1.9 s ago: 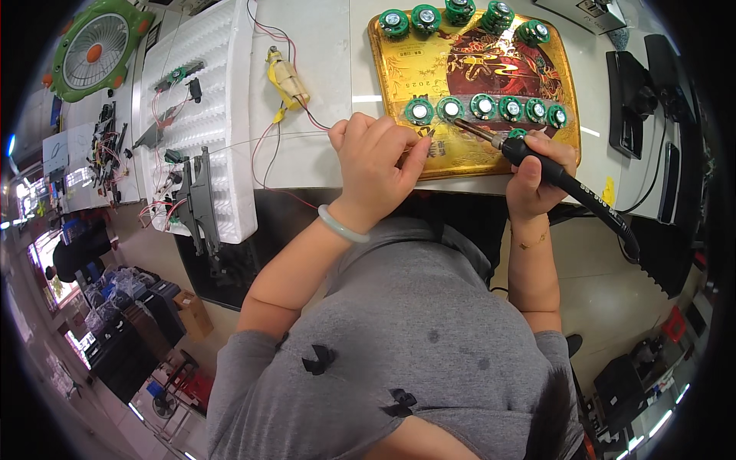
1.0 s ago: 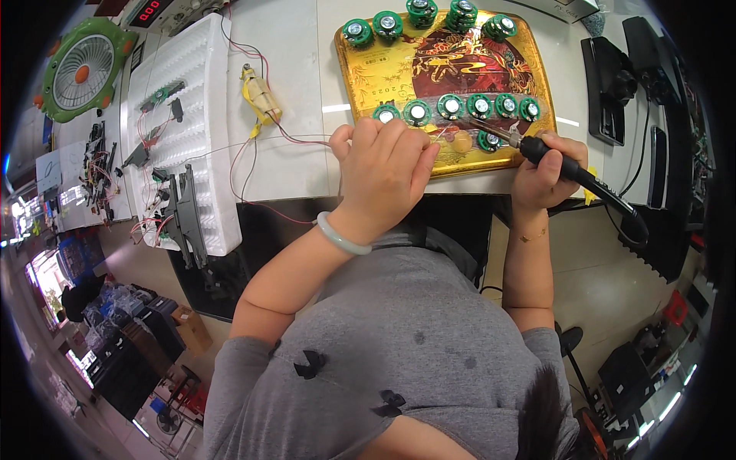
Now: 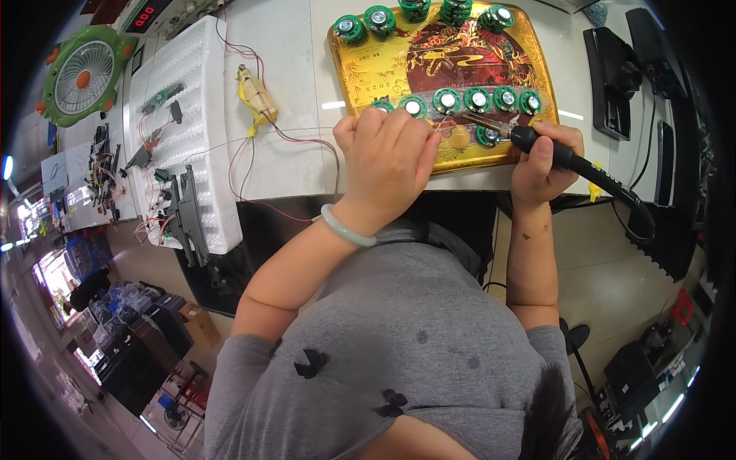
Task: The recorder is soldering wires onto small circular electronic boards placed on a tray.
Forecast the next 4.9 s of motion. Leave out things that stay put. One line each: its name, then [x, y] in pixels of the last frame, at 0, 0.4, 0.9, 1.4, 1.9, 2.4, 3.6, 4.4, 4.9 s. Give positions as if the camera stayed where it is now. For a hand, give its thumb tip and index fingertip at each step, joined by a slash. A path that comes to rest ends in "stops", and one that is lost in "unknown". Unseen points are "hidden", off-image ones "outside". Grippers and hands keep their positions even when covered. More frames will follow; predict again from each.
black soldering iron: [549, 151] [548, 150] [547, 149] [554, 155] [538, 148] [537, 148] [535, 146] [584, 153] [560, 153]
thin silver solder wire: [297, 129] [298, 128] [299, 127] [285, 131] [290, 128] [292, 127] [293, 125] [318, 138] [299, 152]
left hand: [433, 139]/[423, 138] [434, 137]/[424, 136] [438, 137]/[425, 136] [415, 135]/[409, 136] [423, 133]/[414, 131] [424, 133]/[415, 131] [427, 132]/[416, 130] [449, 150]/[453, 145] [428, 147]/[429, 142]
right hand: [543, 137]/[543, 127] [542, 136]/[542, 126] [540, 137]/[541, 127] [551, 146]/[550, 133] [526, 138]/[529, 125] [527, 140]/[530, 124] [526, 136]/[530, 123] [587, 145]/[579, 131] [551, 145]/[551, 128]

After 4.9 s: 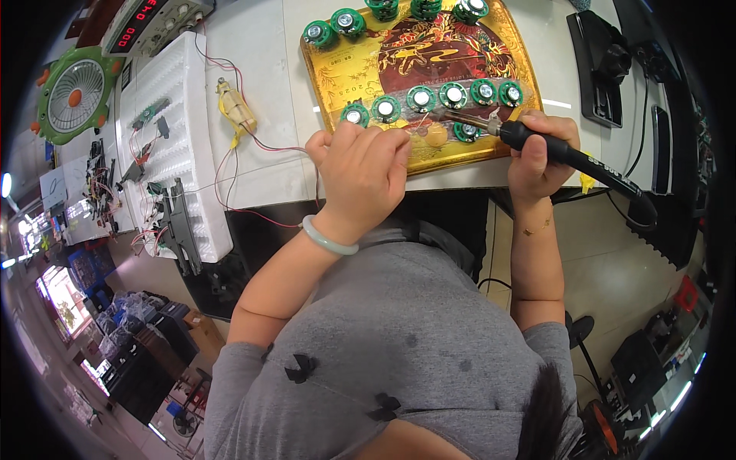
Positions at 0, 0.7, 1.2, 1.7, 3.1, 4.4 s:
black soldering iron: [543, 145] [530, 138] [530, 139] [529, 140] [546, 141] [548, 143]
thin silver solder wire: [276, 161] [276, 162] [278, 161] [278, 162] [292, 135] [294, 137]
left hand: [404, 147]/[405, 143] [396, 144]/[399, 141] [401, 143]/[402, 141] [403, 142]/[402, 139] [422, 129]/[419, 127] [419, 127]/[417, 122]

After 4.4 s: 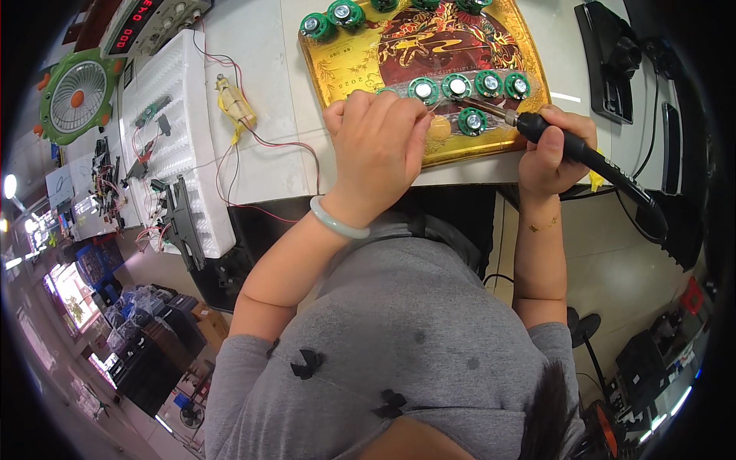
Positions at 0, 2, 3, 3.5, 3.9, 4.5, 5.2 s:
black soldering iron: [557, 138] [561, 135] [562, 135] [606, 144] [588, 142] [578, 136] [577, 135]
thin silver solder wire: [292, 133] hidden [315, 136] [325, 149] [322, 137] stops
right hand: [552, 127]/[551, 113] [548, 123]/[549, 113] [555, 125]/[553, 115] [612, 135]/[603, 122] [586, 131]/[581, 119] [568, 124]/[567, 115] [567, 123]/[565, 115]

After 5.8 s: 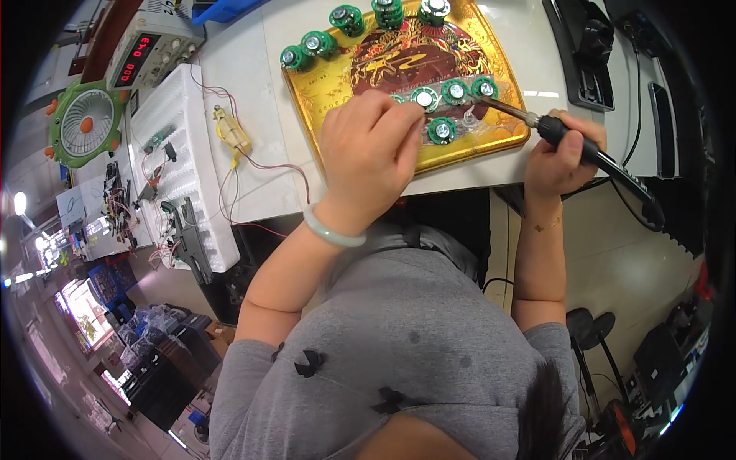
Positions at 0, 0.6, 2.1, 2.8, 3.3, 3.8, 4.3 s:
black soldering iron: [572, 140] [572, 137] [559, 132] [558, 132] [569, 139] [558, 132] [568, 138]
thin silver solder wire: [287, 168] [308, 181] [310, 178] [310, 178] [302, 182] [313, 174] [312, 174]
left hand: [418, 126]/[417, 123] [450, 128]/[442, 124] [452, 127]/[446, 122] [447, 125]/[445, 120] [438, 124]/[435, 122] [446, 124]/[443, 121] [446, 124]/[442, 120]
right hand: [570, 129]/[562, 117] [570, 125]/[565, 117] [553, 118]/[547, 111] [555, 121]/[550, 111] [568, 127]/[564, 118] [549, 122]/[546, 110] unknown

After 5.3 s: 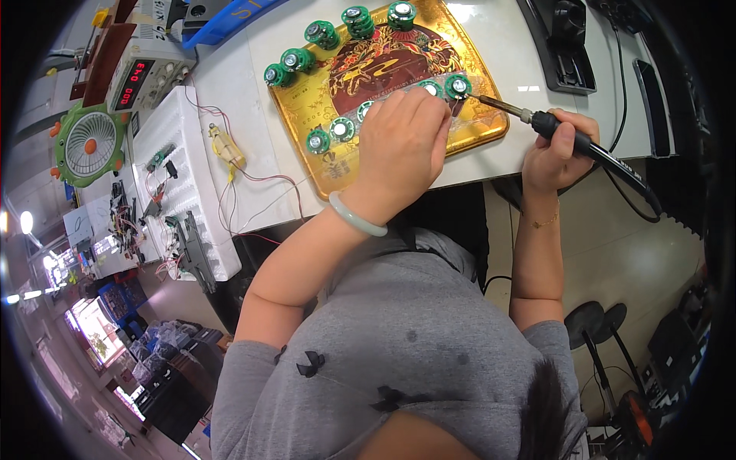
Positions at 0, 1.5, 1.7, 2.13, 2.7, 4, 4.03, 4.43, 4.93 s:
black soldering iron: [567, 136] [548, 122] [546, 121] [544, 122] [578, 131] [561, 118] stops
left hand: [443, 123]/[439, 119] [441, 119]/[438, 118] [441, 120]/[438, 118] [442, 119]/[440, 117] [449, 129]/[448, 125] [453, 121]/[453, 119] stops
right hand: [567, 125]/[559, 115] [548, 111]/[540, 105] [547, 112]/[541, 103] [548, 113]/[542, 105] [576, 123]/[569, 114] [556, 111]/[550, 102] stops

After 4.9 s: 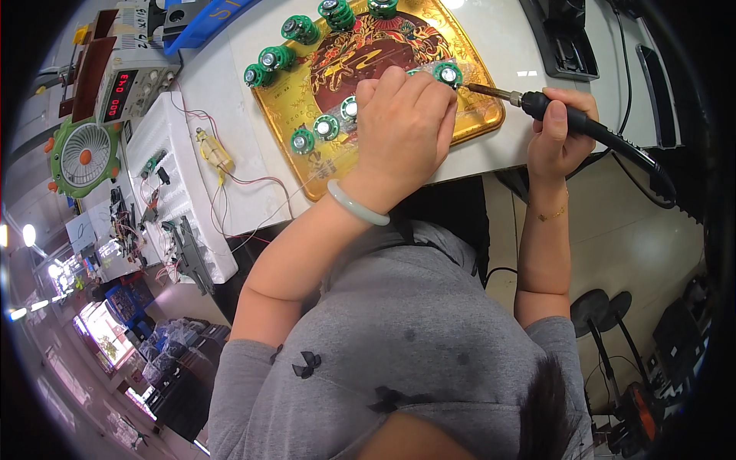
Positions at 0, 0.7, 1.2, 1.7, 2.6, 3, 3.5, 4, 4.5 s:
black soldering iron: [559, 114] [556, 115] [593, 126] hidden [588, 14] [546, 2] [546, 2] [546, 2] hidden
thin silver solder wire: [308, 182] [309, 183] [268, 239] [237, 310] [191, 359] [182, 369] [104, 351] [116, 220] [68, 241]
left hand: [445, 106]/[446, 106] [446, 107]/[446, 108] [379, 157]/[380, 154] [321, 207]/[313, 206] [139, 344]/[139, 343] [153, 440]/[154, 437] [75, 412]/[79, 411] [80, 243]/[82, 243] [58, 263]/[59, 258]
right hand: [555, 101]/[549, 91] [553, 101]/[548, 92] [593, 125]/[583, 108] [608, 25]/[619, 21] [587, 36]/[596, 29] [596, 65]/[596, 52] [190, 332]/[161, 316] [53, 114]/[71, 122] unknown

